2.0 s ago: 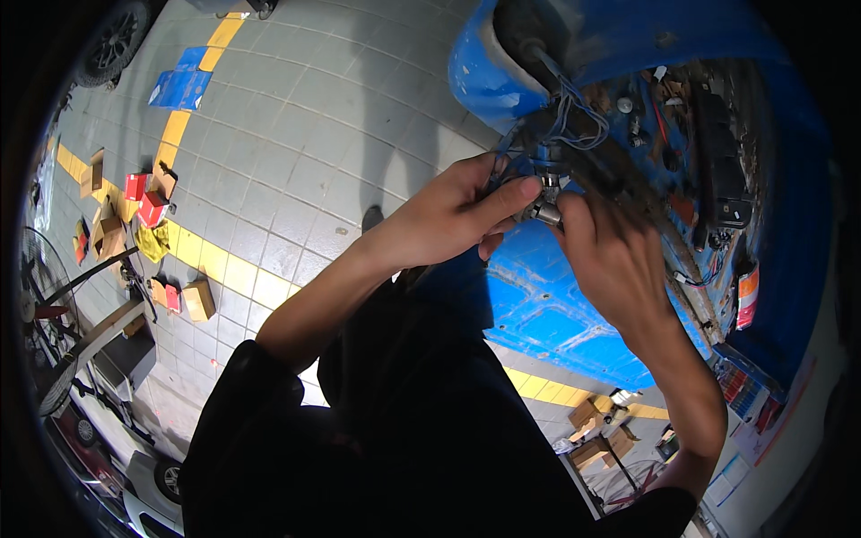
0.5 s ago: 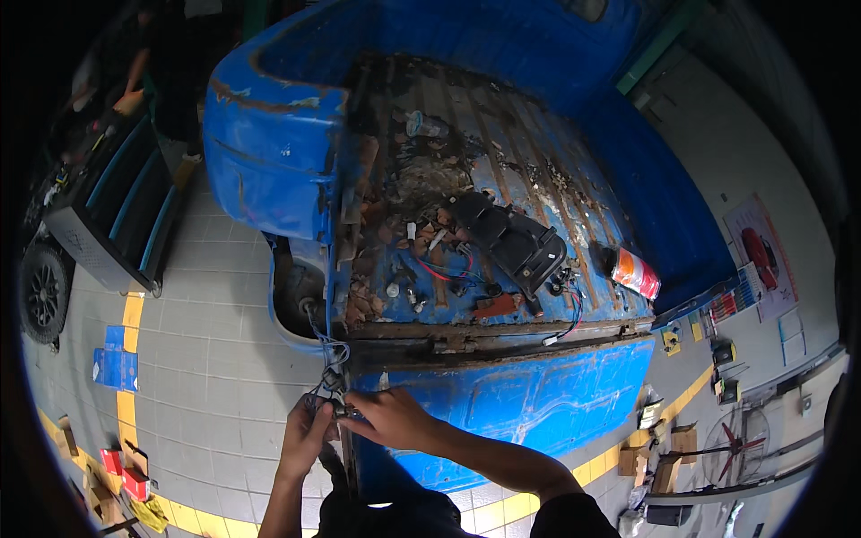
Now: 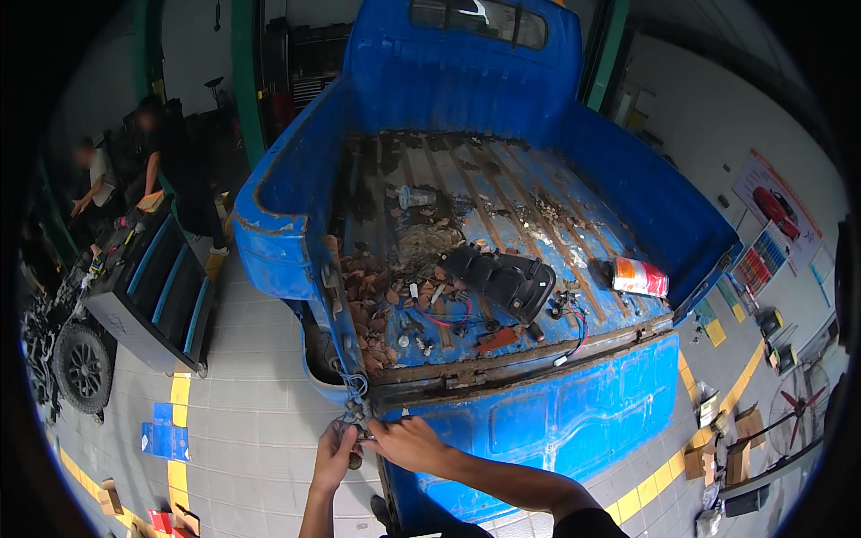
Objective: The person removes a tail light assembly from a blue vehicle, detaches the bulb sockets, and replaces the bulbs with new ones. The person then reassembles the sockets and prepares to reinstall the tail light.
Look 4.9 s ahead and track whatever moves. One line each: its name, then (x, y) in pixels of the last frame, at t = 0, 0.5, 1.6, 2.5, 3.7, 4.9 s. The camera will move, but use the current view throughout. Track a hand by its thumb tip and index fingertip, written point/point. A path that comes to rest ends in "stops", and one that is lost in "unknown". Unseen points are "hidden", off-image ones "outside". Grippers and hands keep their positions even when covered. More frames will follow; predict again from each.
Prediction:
wiring harness with bulb sockets: (354, 418) (355, 422) (307, 446) (332, 454) (363, 445) (364, 454)
clear glass bulb with metal base: hidden hidden (632, 310) (663, 309) (477, 478) (382, 470)
left hand: (353, 428)/(353, 432) (348, 423)/(355, 430) (302, 444)/(307, 460) (335, 459)/(334, 451) (362, 449)/(371, 441) (352, 453)/(361, 462)
right hand: (368, 443)/(380, 428) (381, 435)/(393, 431) (631, 311)/(637, 308) (658, 325)/(660, 295) (484, 480)/(479, 474) (370, 475)/(381, 459)

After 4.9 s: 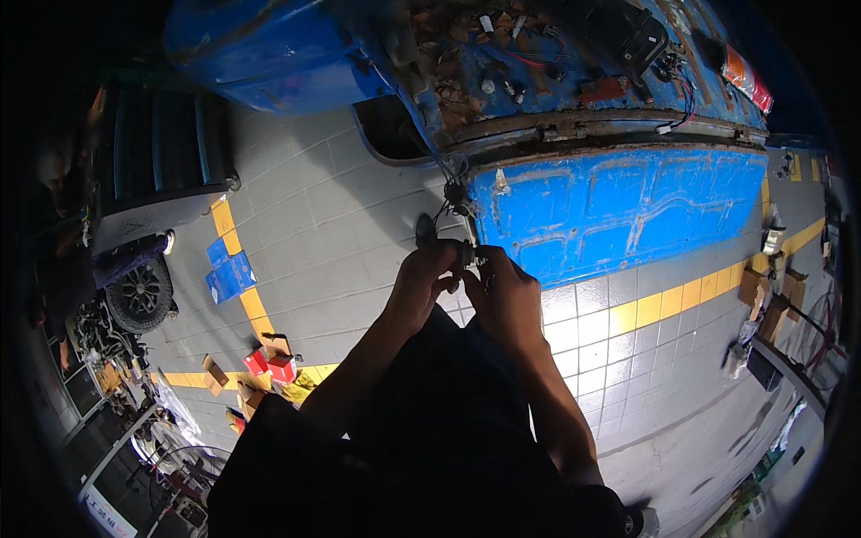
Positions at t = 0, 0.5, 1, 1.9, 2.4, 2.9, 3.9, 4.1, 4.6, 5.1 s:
wiring harness with bulb sockets: (460, 247) (429, 253) (436, 260) (445, 256) (447, 254) (453, 247) (451, 238) (452, 236) (458, 228) (454, 234)
clear glass bulb with metal base: (484, 266) (475, 274) (469, 282) (465, 284) (466, 282) (473, 275) (465, 258) (466, 257) (499, 258) (497, 276)
left hand: (447, 250)/(458, 257) (397, 240)/(433, 256) (411, 239)/(446, 253) (442, 228)/(463, 246) (440, 230)/(463, 240) (445, 224)/(472, 235) (440, 211)/(468, 225) (445, 208)/(474, 223) (448, 203)/(478, 216) (469, 255)/(470, 238)
right hand: (471, 274)/(482, 253) (471, 292)/(482, 262) (460, 292)/(476, 264) (451, 293)/(472, 264) (455, 286)/(471, 260) (457, 283)/(480, 254) (466, 263)/(478, 246) (465, 260)/(478, 243) (480, 267)/(494, 242) (478, 291)/(509, 260)

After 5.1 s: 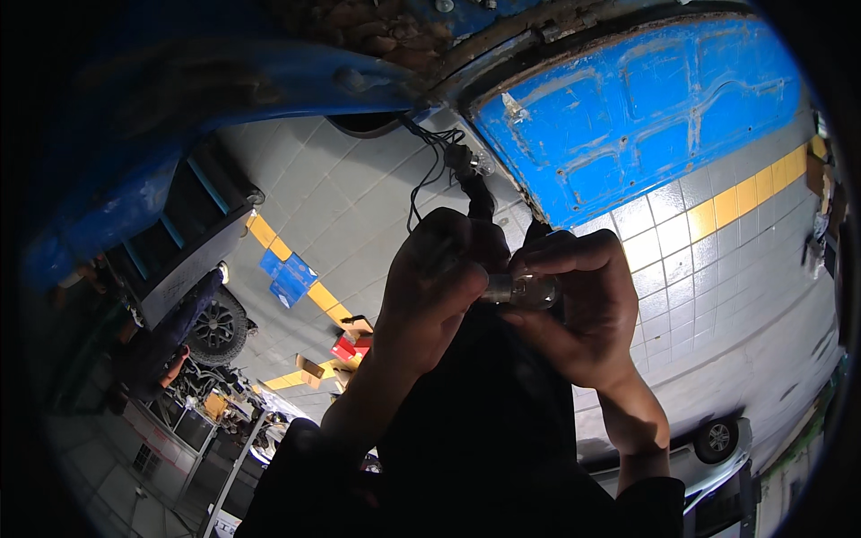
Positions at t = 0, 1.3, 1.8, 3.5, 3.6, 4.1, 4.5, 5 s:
wiring harness with bulb sockets: (441, 245) (409, 205) (414, 225) (427, 239) (439, 238) (432, 250) (439, 256) (443, 264)
clear glass bulb with metal base: (522, 289) (609, 200) hidden hidden hidden hidden hidden hidden
clear glass bulb with metal base: hidden hidden hidden (792, 307) (710, 401) (644, 462) (560, 396) (511, 293)
left hand: (471, 273)/(470, 237) (401, 214)/(441, 214) (382, 205)/(405, 236) (401, 231)/(431, 231) (413, 225)/(439, 233) (429, 246)/(441, 252) (413, 250)/(457, 255) (415, 252)/(460, 246)
right hand: (500, 317)/(536, 262) (611, 210)/(629, 181) unknown

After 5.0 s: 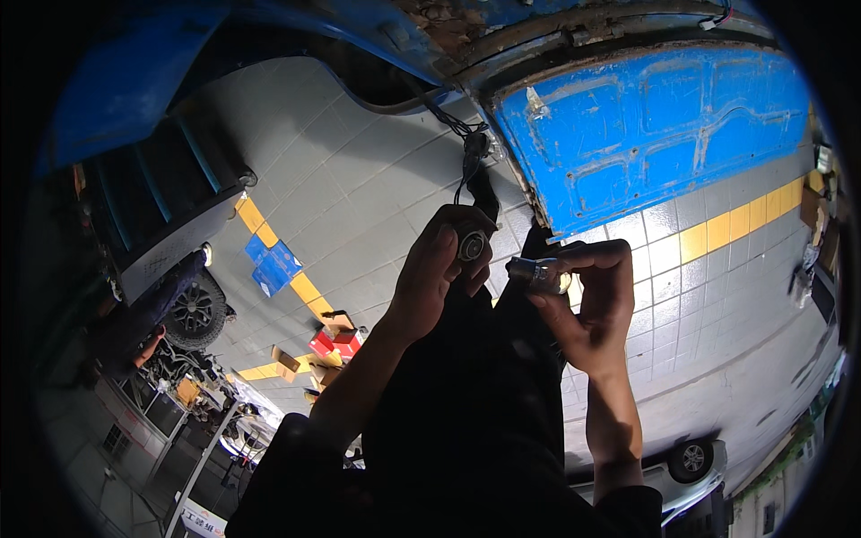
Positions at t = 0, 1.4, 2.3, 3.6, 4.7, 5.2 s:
wiring harness with bulb sockets: (468, 242) (482, 240) (483, 227) (474, 229) (399, 296) (432, 262)
clear glass bulb with metal base: (542, 276) (520, 268) (508, 249) (511, 257) hidden (456, 272)
left hand: (442, 225)/(485, 227) (465, 226)/(485, 237) (480, 218)/(487, 223) (503, 249)/(493, 240) (408, 285)/(369, 281) (444, 252)/(416, 242)
right hand: (525, 297)/(569, 256) (509, 285)/(531, 254) (496, 253)/(527, 255) (609, 239)/(617, 213) unknown

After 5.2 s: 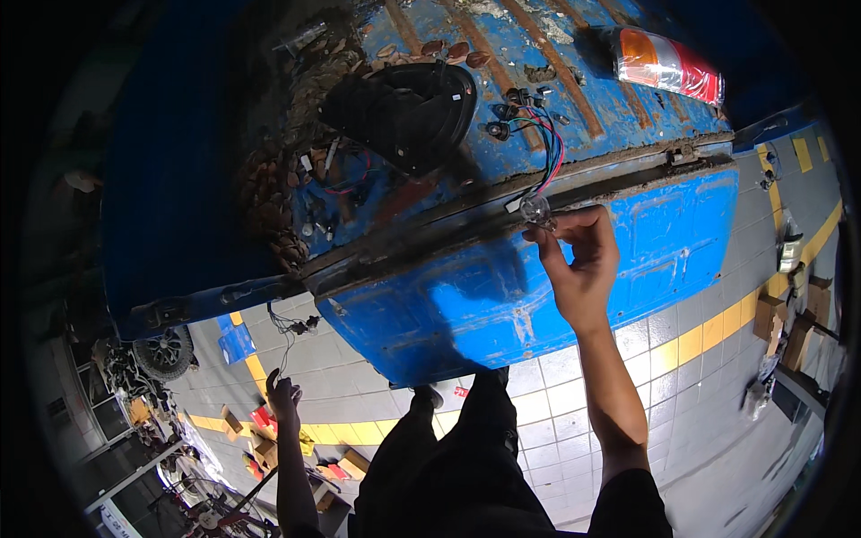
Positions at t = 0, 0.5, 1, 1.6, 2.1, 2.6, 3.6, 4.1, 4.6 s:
wiring harness with bulb sockets: (282, 385) (260, 385) (248, 384) (255, 381) (245, 378) (269, 352) (290, 354) (289, 360) (284, 361)
clear glass bulb with metal base: (296, 394) (268, 406) (254, 406) (261, 405) (246, 399) (268, 387) (314, 363) (304, 352) (306, 352)
clear glass bulb with metal base: (537, 211) (275, 406) (266, 403) (275, 405) (328, 352) (324, 341) (311, 372) (314, 373) (303, 374)
left hand: (288, 381)/(278, 371) (256, 388)/(270, 375) (268, 415)/(261, 392) (278, 412)/(268, 393) (239, 384)/(231, 353) (260, 382)/(262, 360) (294, 364)/(298, 354) (291, 364)/(296, 357) (286, 364)/(293, 357)
right hand: (538, 232)/(556, 225) (289, 413)/(283, 408) (270, 412)/(266, 396) (275, 412)/(275, 396) (337, 337)/(325, 336) (314, 343)/(311, 343) (305, 382)/(314, 363) (304, 379)/(314, 367) (292, 378)/(304, 365)

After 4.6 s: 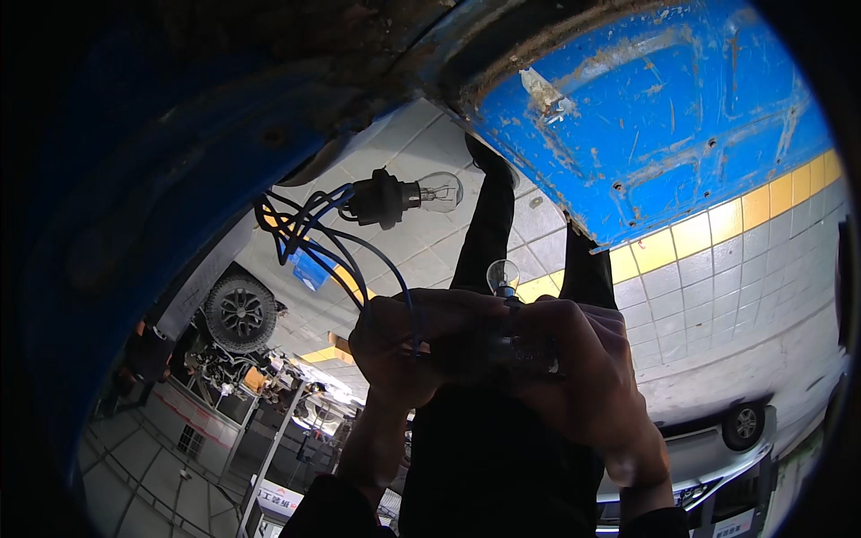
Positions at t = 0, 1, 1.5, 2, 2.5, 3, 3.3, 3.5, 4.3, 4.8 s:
wiring harness with bulb sockets: (444, 343) (420, 347) (437, 345) (444, 346) (442, 336) (436, 284) (442, 258) (442, 244) (404, 173) (417, 171)
clear glass bulb with metal base: (503, 278) (488, 288) (485, 301) (472, 297) (478, 283) (468, 246) (477, 295) (464, 285) hidden hidden
clear glass bulb with metal base: (525, 355) (532, 373) (518, 360) (521, 364) (509, 355) (502, 298) (506, 271) (500, 248) (705, 256) hidden
left hand: (454, 351)/(465, 310) (379, 327)/(406, 316) (451, 353)/(431, 319) (453, 367)/(440, 316) (432, 358)/(443, 306) (457, 295)/(446, 271) (470, 275)/(461, 245) (454, 243)/(450, 236) (441, 179)/(438, 179) (445, 199)/(411, 181)
right hand: (486, 379)/(517, 324) (510, 379)/(529, 336) (489, 382)/(520, 323) (489, 386)/(530, 356) (473, 379)/(515, 351) (495, 302)/(498, 314) (501, 280)/(509, 287) (533, 262)/(536, 253) (704, 248)/(702, 242) unknown

